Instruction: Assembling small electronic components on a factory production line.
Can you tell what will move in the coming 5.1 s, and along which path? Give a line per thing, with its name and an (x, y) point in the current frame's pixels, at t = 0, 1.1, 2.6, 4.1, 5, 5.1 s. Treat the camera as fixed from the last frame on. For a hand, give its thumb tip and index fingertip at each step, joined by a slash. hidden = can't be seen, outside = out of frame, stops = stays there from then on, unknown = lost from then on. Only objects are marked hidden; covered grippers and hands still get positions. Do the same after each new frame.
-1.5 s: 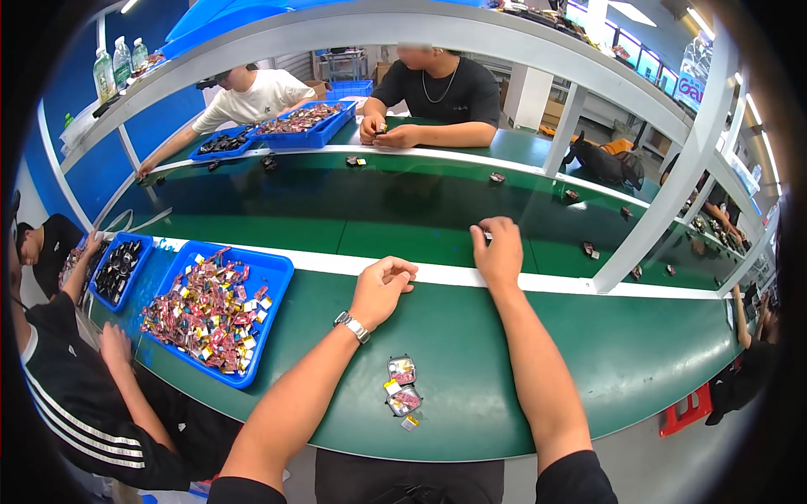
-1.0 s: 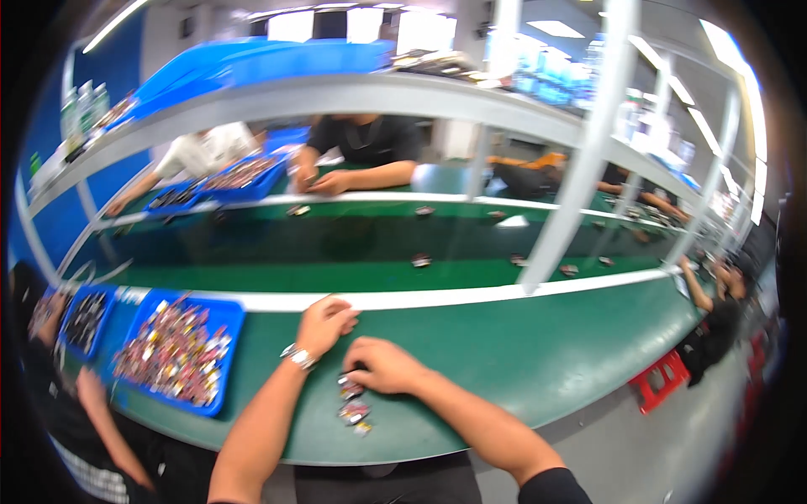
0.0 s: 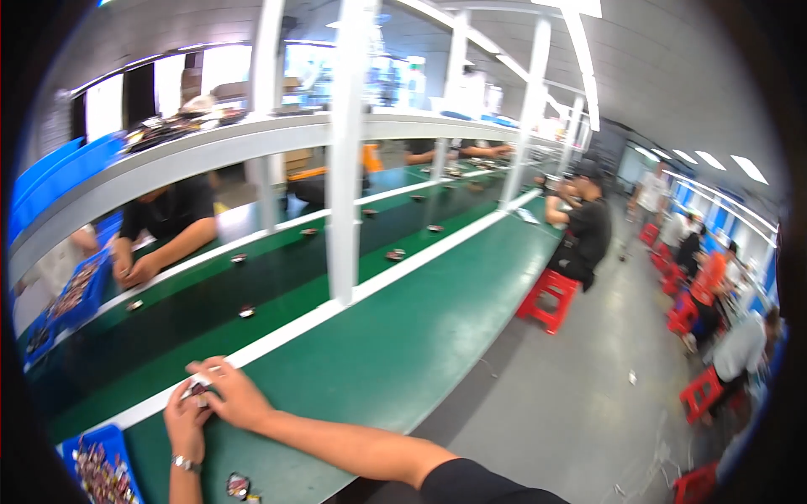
black casing with red circuit board and battery: (198, 391) (213, 394) (222, 398) (226, 405) (216, 400) (214, 400)
left hand: (196, 400)/(189, 380) (207, 401)/(205, 385) (214, 403)/(214, 387) (214, 404)/(213, 398) (207, 401)/(207, 391) (207, 401)/(206, 391)
right hand: (209, 394)/(195, 367) (215, 396)/(205, 386) (224, 398)/(221, 395) (220, 401)/(220, 397) stops

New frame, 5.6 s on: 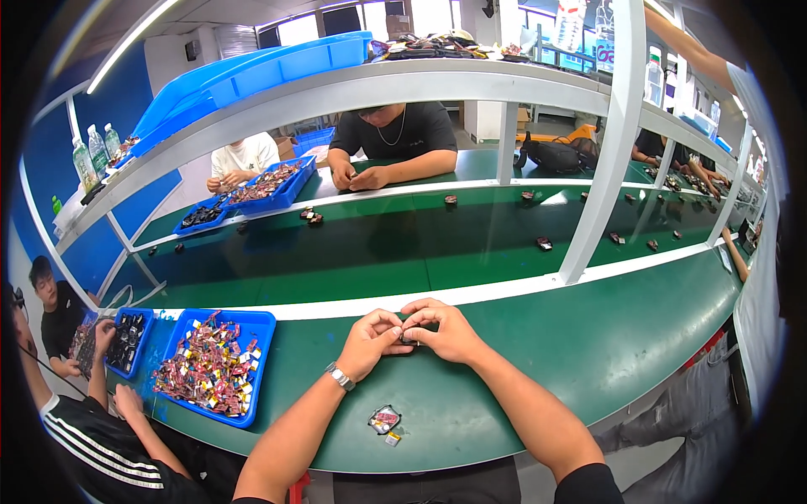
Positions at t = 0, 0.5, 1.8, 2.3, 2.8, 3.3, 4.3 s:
black casing with red circuit board and battery: (407, 335) (401, 325) (398, 325) (404, 326) (404, 324) (410, 328) (482, 255)
left hand: (399, 328)/(399, 325) (394, 327)/(396, 315) (389, 328)/(393, 315) (392, 324)/(398, 312) (395, 323)/(401, 313) (396, 322)/(400, 314) (388, 313)/(393, 311)
right hand: (409, 333)/(406, 328) (407, 334)/(404, 330) (404, 336)/(398, 327) (407, 325)/(409, 318) (408, 328)/(407, 320) (405, 329)/(406, 319) (403, 415)/(386, 391)

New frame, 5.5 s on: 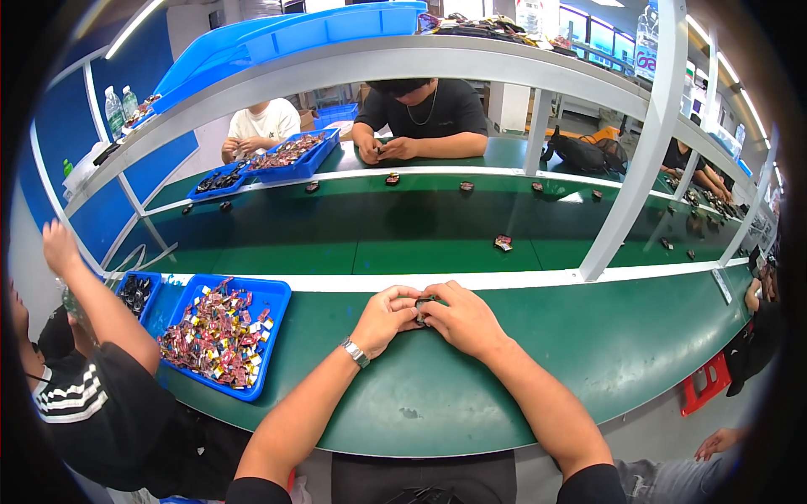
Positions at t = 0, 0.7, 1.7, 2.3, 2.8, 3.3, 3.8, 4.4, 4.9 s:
right hand: (431, 319)/(427, 310) (434, 313)/(435, 309) (425, 317)/(424, 312) (422, 317)/(420, 308) (423, 317)/(419, 307) (413, 313)/(412, 300) (429, 306)/(427, 296) stops

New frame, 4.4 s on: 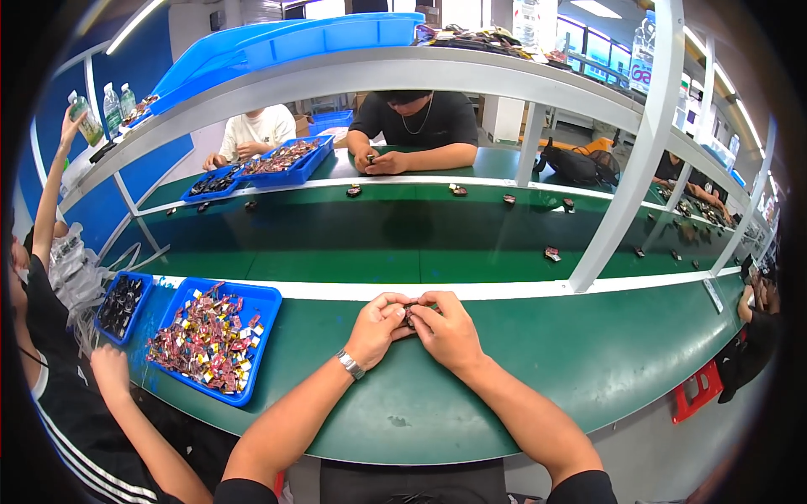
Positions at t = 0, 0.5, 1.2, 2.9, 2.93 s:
black casing with red circuit board and battery: (410, 315) (405, 313) (405, 312) (453, 257) (453, 257)
left hand: (404, 308)/(408, 301) (403, 308)/(404, 299) (403, 311)/(405, 300) (350, 277)/(340, 293) (347, 277)/(339, 293)
right hand: (417, 318)/(415, 309) (414, 315)/(414, 305) (417, 312)/(418, 302) (475, 256)/(485, 267) (474, 256)/(484, 267)

